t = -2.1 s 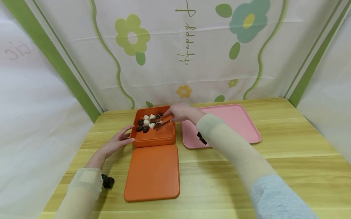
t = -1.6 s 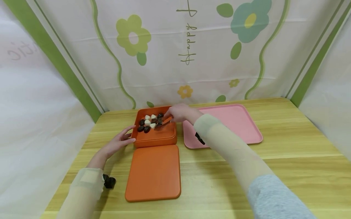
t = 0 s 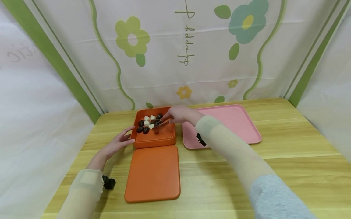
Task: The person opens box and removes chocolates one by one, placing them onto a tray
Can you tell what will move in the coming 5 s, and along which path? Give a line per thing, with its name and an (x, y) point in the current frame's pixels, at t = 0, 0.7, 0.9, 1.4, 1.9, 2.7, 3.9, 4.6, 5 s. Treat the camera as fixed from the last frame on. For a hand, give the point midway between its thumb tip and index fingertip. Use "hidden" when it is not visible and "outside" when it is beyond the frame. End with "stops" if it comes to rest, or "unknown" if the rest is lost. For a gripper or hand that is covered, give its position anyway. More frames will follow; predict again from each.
metal tongs: (163, 122) (176, 113) (182, 111) (194, 108) (205, 106) (215, 109) (215, 106) (206, 106) (194, 107)
dark rectangular chocolate: (158, 122) (167, 114) (173, 111) (185, 109) (196, 107) (207, 110) (205, 115) stops
right hand: (165, 121) (178, 112) (185, 110) (198, 108) (209, 106) (218, 109) (219, 105) (210, 106) (197, 107)

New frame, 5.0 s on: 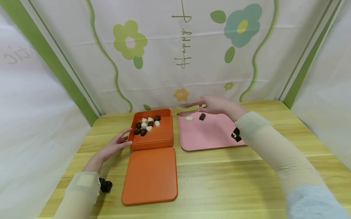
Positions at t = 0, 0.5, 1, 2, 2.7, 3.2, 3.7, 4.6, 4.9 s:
metal tongs: (191, 108) (178, 108) (171, 112) (163, 120) (161, 121) (161, 122) (160, 123) (159, 119) (161, 117)
right hand: (194, 109) (181, 109) (173, 112) (166, 119) (164, 121) (163, 120) (162, 122) (163, 118) (166, 117)

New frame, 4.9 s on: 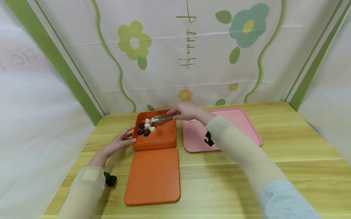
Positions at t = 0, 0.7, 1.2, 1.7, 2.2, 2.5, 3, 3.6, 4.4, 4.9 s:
metal tongs: (165, 118) (179, 116) (196, 116) (214, 115) (223, 114) (225, 116) (228, 122) (230, 122) stops
white oval chocolate: (156, 120) (168, 119) (185, 118) (201, 117) (219, 128) (216, 125) (216, 125) (219, 123) stops
right hand: (169, 117) (184, 117) (201, 116) (218, 115) (228, 114) (230, 116) (234, 122) (236, 123) stops

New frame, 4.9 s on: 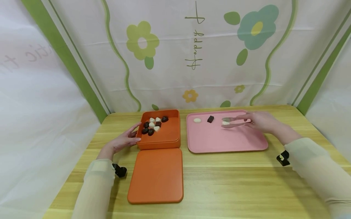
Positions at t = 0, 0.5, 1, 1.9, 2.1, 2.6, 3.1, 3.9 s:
metal tongs: (237, 122) (237, 122) (236, 116) (227, 107) (216, 106) (195, 108) (182, 111) (169, 118)
right hand: (242, 123) (243, 122) (243, 116) (231, 106) (221, 106) (200, 107) (186, 109) (174, 116)

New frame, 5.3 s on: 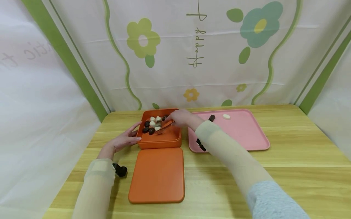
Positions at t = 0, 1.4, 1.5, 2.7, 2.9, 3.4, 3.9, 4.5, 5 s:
metal tongs: (164, 124) (172, 122) (173, 122) (225, 115) (234, 113) (249, 109) (254, 112) (252, 114) (251, 112)
white heart-shaped chocolate: (157, 128) (163, 126) (164, 126) (214, 116) (223, 114) (236, 110) (242, 112) (241, 114) (241, 115)
right hand: (167, 124) (176, 121) (177, 121) (229, 114) (240, 112) (256, 109) (261, 112) (258, 114) (258, 111)

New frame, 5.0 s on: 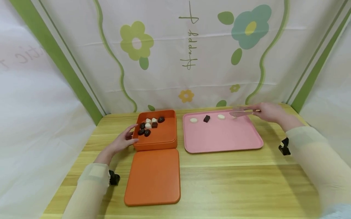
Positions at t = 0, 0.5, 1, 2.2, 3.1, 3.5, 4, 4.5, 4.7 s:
metal tongs: (244, 111) (230, 107) (214, 109) (177, 113) (155, 126) stops
right hand: (251, 111) (235, 107) (219, 109) (180, 113) (160, 126) stops

